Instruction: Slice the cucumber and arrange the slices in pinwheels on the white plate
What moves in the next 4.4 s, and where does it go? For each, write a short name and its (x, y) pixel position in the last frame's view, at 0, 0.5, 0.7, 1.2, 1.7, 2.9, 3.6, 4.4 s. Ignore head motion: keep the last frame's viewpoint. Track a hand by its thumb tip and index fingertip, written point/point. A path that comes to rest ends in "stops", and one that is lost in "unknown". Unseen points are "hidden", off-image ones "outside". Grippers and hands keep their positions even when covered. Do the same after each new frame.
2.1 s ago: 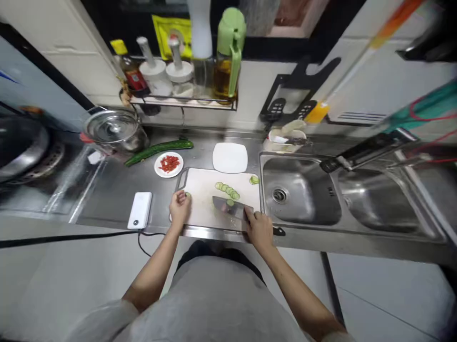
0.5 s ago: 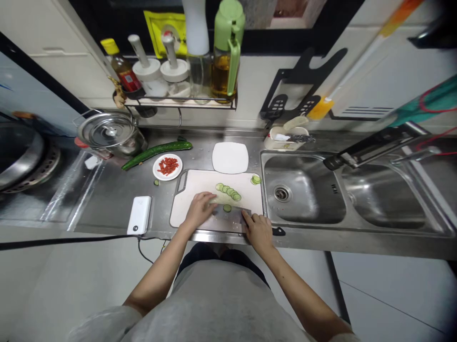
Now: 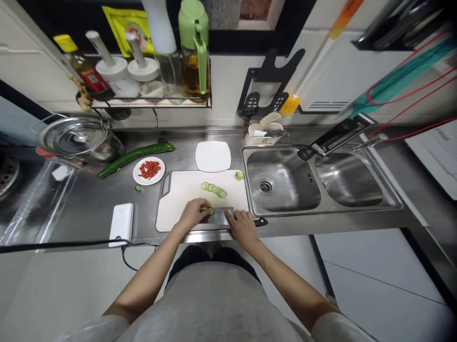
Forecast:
kitchen knife: (226, 216) (224, 212) (219, 213) (213, 217) (212, 217) (214, 220) (218, 222) (245, 204)
thin cucumber slice: (211, 211) (197, 203) (196, 203) (197, 203) (196, 203) (197, 203) (188, 206) (177, 209)
left hand: (210, 209)/(210, 208) (194, 200)/(195, 201) stops
right hand: (232, 220)/(226, 211) (230, 219)/(231, 221) (225, 221)/(226, 219) (221, 226)/(220, 224) (221, 226)/(219, 223) (222, 232)/(220, 230) (228, 230)/(226, 233) (248, 214)/(247, 215)

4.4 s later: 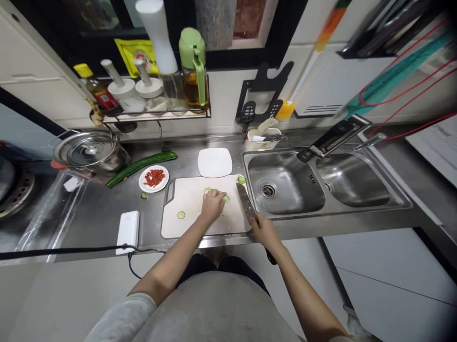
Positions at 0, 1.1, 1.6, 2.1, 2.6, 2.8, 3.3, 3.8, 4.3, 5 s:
kitchen knife: (248, 207) (233, 212) (212, 223) (210, 223) (210, 223) (209, 223) (208, 222) (213, 226) (213, 226) (224, 224)
thin cucumber slice: hidden (195, 213) (193, 212) (194, 211) (194, 212) (194, 211) (193, 210) (194, 211) (181, 214) (181, 214)
left hand: (224, 200)/(226, 195) (193, 211)/(195, 210) (188, 210)/(189, 209) (189, 210)/(191, 209) (189, 211)/(192, 209) (189, 210)/(192, 210) (188, 209)/(190, 209) (191, 210)/(192, 210) (176, 213)/(177, 211) (195, 203)/(196, 200)
right hand: (252, 217)/(251, 218) (239, 222)/(240, 223) (221, 231)/(221, 230) (218, 231)/(218, 230) (219, 230)/(218, 229) (219, 230)/(218, 229) (219, 231)/(216, 228) (225, 236)/(223, 235) (225, 236)/(224, 236) (234, 235)/(234, 234)

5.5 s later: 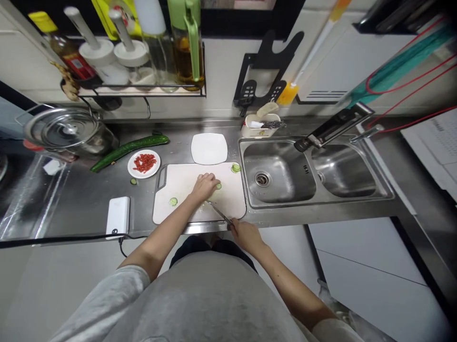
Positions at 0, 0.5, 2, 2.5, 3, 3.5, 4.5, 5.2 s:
kitchen knife: (224, 217) (221, 212) (206, 210) (205, 210) (207, 214) (213, 216) (218, 212) (239, 205)
thin cucumber slice: hidden (198, 194) (193, 199) (193, 198) (194, 198) (190, 199) (174, 197) (173, 201)
left hand: (218, 186)/(220, 184) (196, 191)/(196, 191) (187, 197)/(189, 197) (187, 197)/(189, 197) (188, 198)/(189, 196) (186, 199)/(185, 198) (178, 193)/(178, 190) (215, 183)/(217, 184)
right hand: (233, 225)/(233, 224) (230, 222)/(231, 220) (214, 220)/(213, 216) (214, 221)/(211, 218) (217, 226)/(215, 223) (223, 228)/(221, 225) (227, 222)/(227, 220) (245, 216)/(246, 214)

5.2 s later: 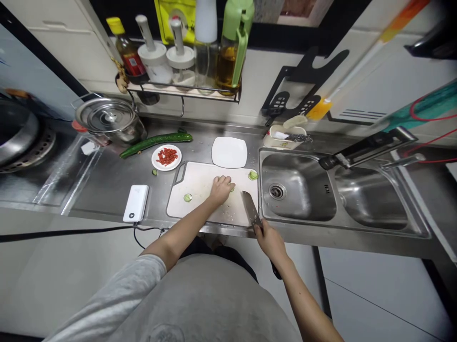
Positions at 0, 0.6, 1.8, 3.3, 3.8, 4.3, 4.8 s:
kitchen knife: (252, 213) (238, 212) (219, 213) (224, 219) (225, 219) (230, 213) (250, 207)
thin cucumber slice: hidden (208, 199) (207, 199) (198, 203) (188, 197) stops
left hand: (230, 187)/(232, 189) (205, 196)/(209, 196) (202, 196)/(206, 196) (195, 202)/(198, 201) (183, 196)/(186, 194) (196, 191)/(197, 188) (230, 185)/(232, 186)
right hand: (257, 225)/(258, 224) (245, 224)/(246, 222) (227, 224)/(225, 220) (236, 234)/(234, 230) (237, 232)/(234, 230) (238, 226)/(237, 225) (255, 219)/(255, 216)

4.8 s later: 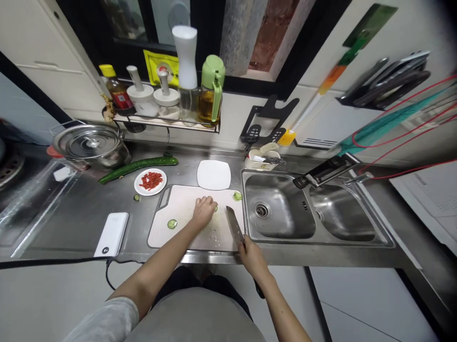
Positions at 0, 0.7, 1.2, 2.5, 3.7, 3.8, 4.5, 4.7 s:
kitchen knife: (236, 229) (216, 231) (215, 229) (203, 229) (210, 237) stops
thin cucumber slice: hidden (194, 218) (192, 215) (190, 215) (192, 215) (193, 215) (173, 222) (172, 222)
left hand: (215, 207)/(217, 207) (192, 216)/(195, 215) (189, 218)/(186, 217) (191, 217)/(190, 214) (191, 217)/(190, 213) (191, 217)/(192, 213) (172, 219)/(171, 218) (172, 220)/(172, 219)
right hand: (241, 241)/(241, 237) (222, 241)/(222, 239) (221, 242)/(222, 239) (212, 238)/(210, 236) (222, 253)/(218, 248) stops

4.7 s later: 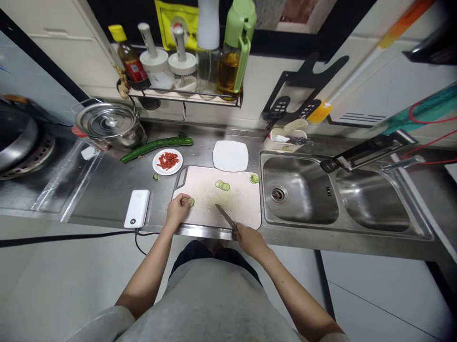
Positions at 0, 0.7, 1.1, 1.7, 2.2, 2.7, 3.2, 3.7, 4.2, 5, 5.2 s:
kitchen knife: (228, 219) (244, 212) (251, 216) (229, 216) (224, 216) (222, 215) (221, 214) (225, 218) (231, 221) (243, 214) (246, 215)
thin cucumber slice: hidden hidden hidden (210, 200) (210, 200) (210, 199) (210, 199) (211, 200) (199, 196) (190, 203) (190, 203)
left hand: (190, 200)/(190, 199) (217, 191)/(217, 185) (229, 187)/(231, 186) (206, 196)/(208, 195) (207, 200)/(208, 196) (206, 199)/(208, 196) (207, 199)/(208, 196) (207, 199)/(208, 195) (195, 194)/(195, 193) (216, 189)/(216, 184) (223, 186)/(225, 183)
right hand: (240, 233)/(236, 231) (250, 226)/(251, 223) (257, 231)/(258, 228) (238, 228)/(237, 227) (232, 225)/(230, 223) (230, 225)/(229, 222) (230, 226)/(227, 222) (235, 233)/(232, 230) (242, 234)/(237, 232) (250, 226)/(249, 222) (254, 228)/(253, 224)

